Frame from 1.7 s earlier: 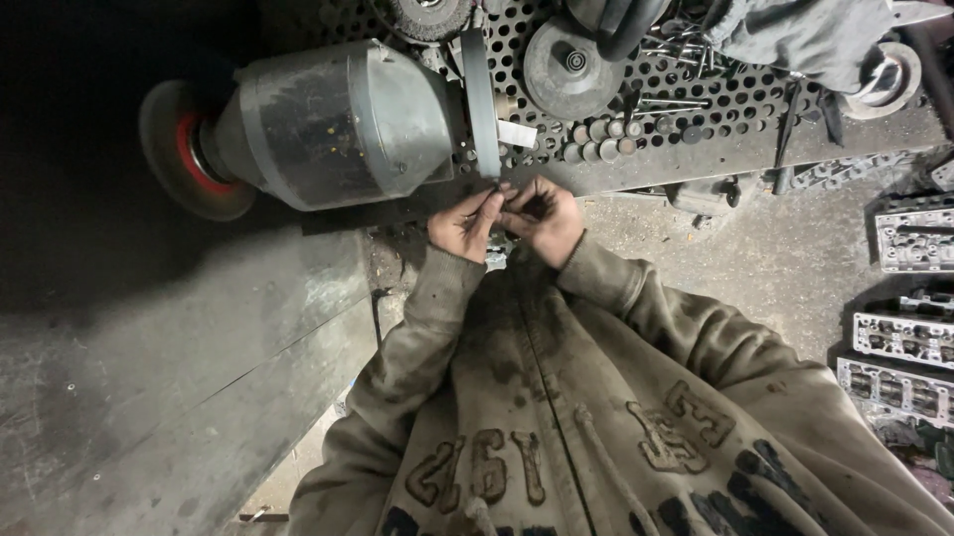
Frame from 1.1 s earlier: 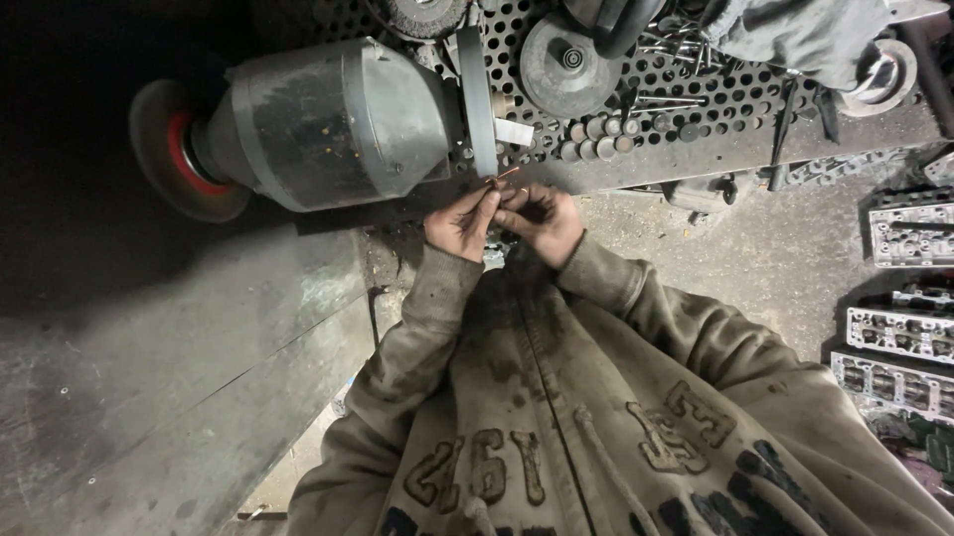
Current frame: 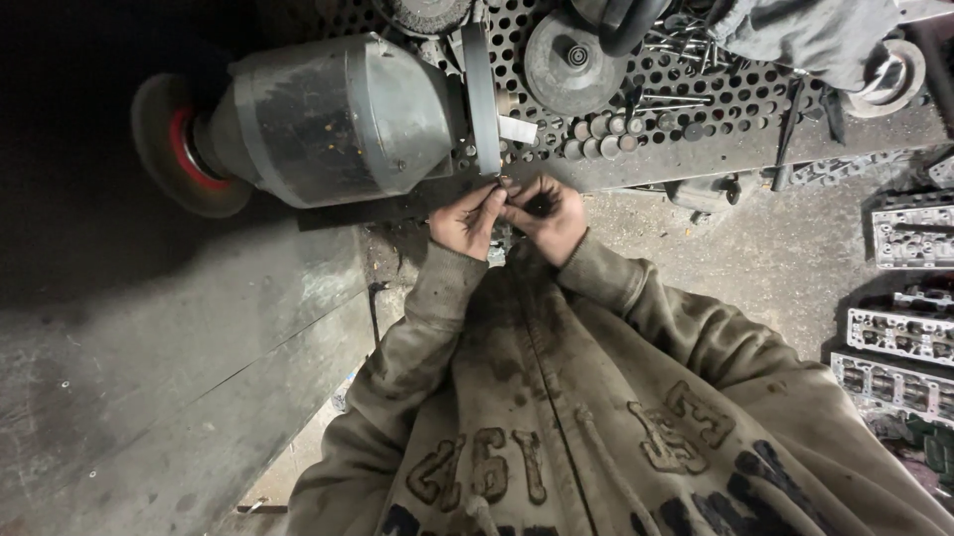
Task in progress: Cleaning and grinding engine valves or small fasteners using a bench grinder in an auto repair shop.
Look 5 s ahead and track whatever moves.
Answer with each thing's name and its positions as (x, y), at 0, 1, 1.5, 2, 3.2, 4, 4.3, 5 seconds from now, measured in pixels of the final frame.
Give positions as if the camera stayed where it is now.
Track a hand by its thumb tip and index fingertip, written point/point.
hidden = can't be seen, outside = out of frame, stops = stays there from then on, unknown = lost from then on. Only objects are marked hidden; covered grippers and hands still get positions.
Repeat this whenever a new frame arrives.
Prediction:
steel engine valve: (504, 203) (684, 186) (743, 152) hidden (679, 133) stops
steel engine valve: (666, 107) (666, 107) (666, 107) (668, 114) (481, 229) stops
left hand: (499, 194)/(500, 181) (553, 226)/(545, 216) (627, 219)/(621, 212) (603, 213)/(597, 204) (472, 196)/(474, 184) stops
right hand: (503, 211)/(522, 207) (691, 171)/(690, 170) (727, 160)/(727, 156) (648, 144)/(655, 121) (485, 230)/(473, 228) (480, 232)/(476, 233) (479, 233)/(479, 233) (476, 233)/(491, 230)

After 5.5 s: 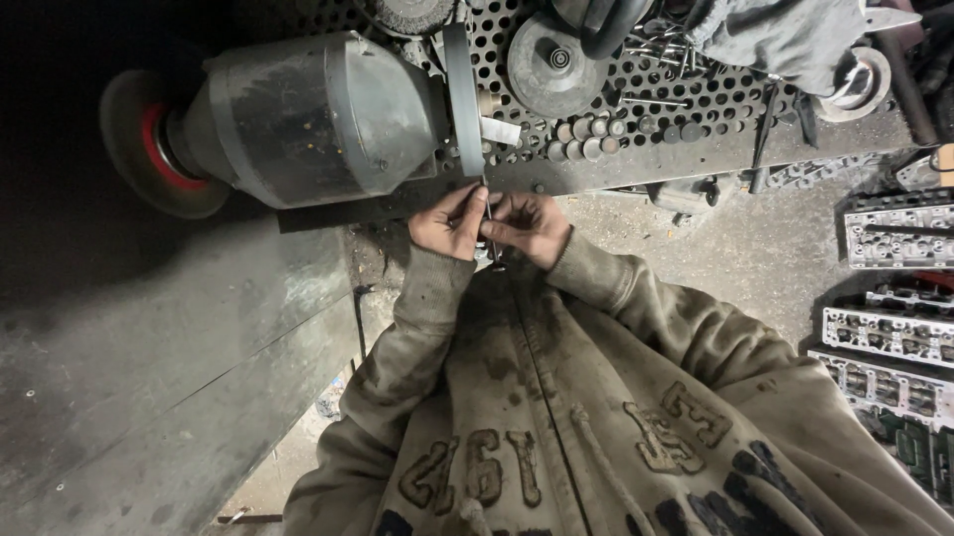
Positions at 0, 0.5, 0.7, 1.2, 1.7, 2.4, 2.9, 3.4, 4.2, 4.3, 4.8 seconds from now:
right hand: (488, 228)/(499, 230) (491, 226)/(489, 229) (492, 227)/(486, 230) (487, 227)/(499, 229) (496, 223)/(481, 229) (496, 220)/(477, 225) (494, 221)/(479, 226) (492, 223)/(483, 225) (485, 226)/(495, 226) (486, 225)/(496, 227) (492, 232)/(474, 222)

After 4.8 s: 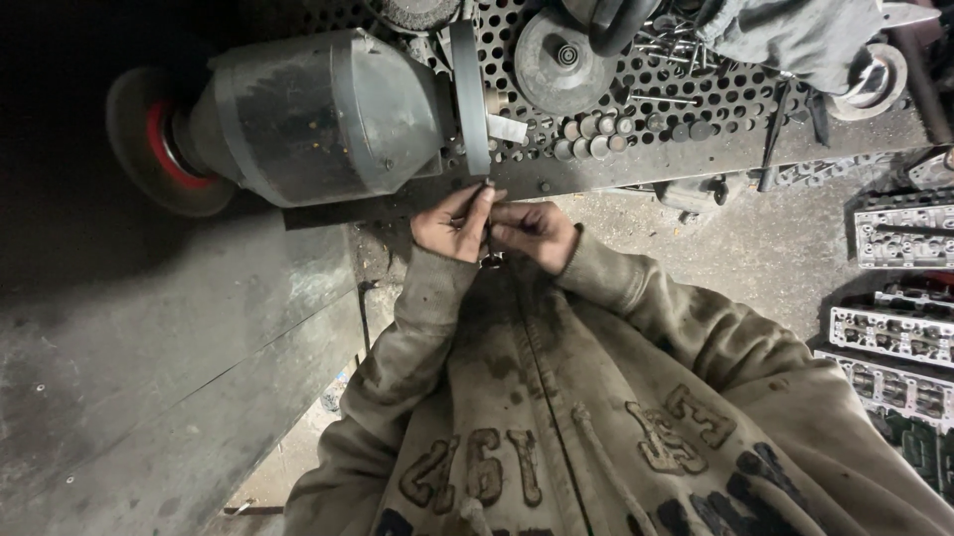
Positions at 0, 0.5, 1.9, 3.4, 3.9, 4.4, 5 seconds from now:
steel engine valve: (489, 225) (491, 207) (490, 202) (694, 149) (738, 150) (715, 134) (715, 134)
steel engine valve: (663, 98) (663, 98) (663, 98) (663, 98) (669, 112) (651, 189) (526, 255)
left hand: (486, 193)/(490, 184) (482, 194)/(488, 183) (482, 191)/(485, 178) (615, 209)/(605, 203) (638, 127)/(655, 104) (636, 195)/(644, 184) (527, 227)/(523, 212)
right hand: (496, 231)/(478, 221) (485, 216)/(506, 206) (488, 212)/(505, 207) (694, 158)/(697, 151) (724, 153)/(734, 141) (657, 210)/(654, 189) (528, 241)/(520, 241)

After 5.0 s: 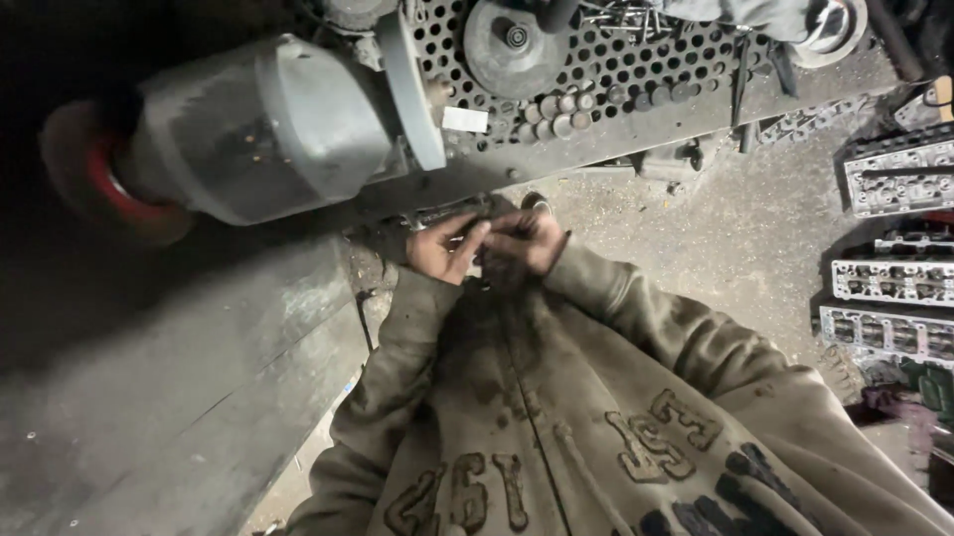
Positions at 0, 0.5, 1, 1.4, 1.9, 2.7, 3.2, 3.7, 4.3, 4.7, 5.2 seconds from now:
steel engine valve: (484, 255) (444, 249) (436, 236) stops
left hand: (482, 226)/(478, 210) (433, 206)/(451, 200) (424, 200)/(441, 189) (423, 197)/(440, 189) (425, 200)/(439, 190) (421, 198)/(429, 187) stops
right hand: (488, 239)/(481, 239) (451, 240)/(442, 243) (444, 231)/(435, 241) (441, 229)/(430, 235) (436, 234)/(429, 233) (432, 235)/(444, 236) (432, 237)/(448, 236) (432, 234)/(441, 235) (436, 233)/(428, 244) (436, 228)/(426, 234) (430, 231)/(427, 232)

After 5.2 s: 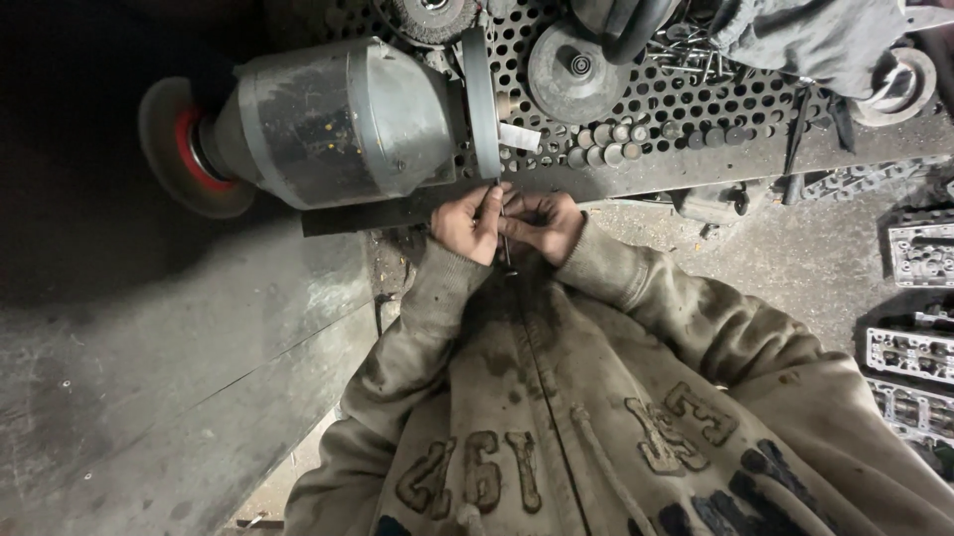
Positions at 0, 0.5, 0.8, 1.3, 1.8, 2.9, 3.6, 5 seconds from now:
left hand: (498, 191)/(502, 185) (500, 192)/(504, 186) (499, 191)/(503, 185) (499, 191)/(503, 185) (499, 192)/(503, 188) (500, 191)/(502, 186) (503, 216)/(515, 202) (499, 198)/(510, 192)

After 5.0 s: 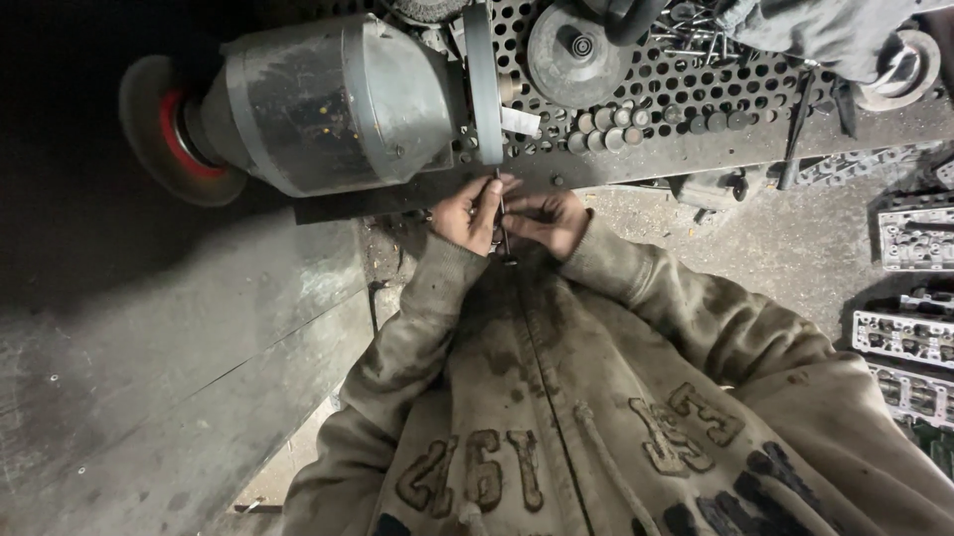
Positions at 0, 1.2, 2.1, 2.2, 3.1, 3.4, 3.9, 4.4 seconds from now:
steel engine valve: (504, 217) (506, 215) (502, 206) (501, 200) (504, 198) (508, 204) stops
left hand: (496, 184)/(507, 178) (500, 180)/(507, 171) (497, 189)/(508, 178) (494, 185)/(505, 173) (499, 183)/(507, 169) (502, 192)/(511, 179) (499, 187)/(507, 175) (481, 197)/(487, 197)
right hand: (510, 224)/(502, 216) (511, 218)/(504, 214) (502, 215)/(507, 207) (501, 212)/(511, 204) (511, 200)/(508, 193) (507, 211)/(516, 205) (504, 205)/(517, 203) (514, 206)/(513, 203)

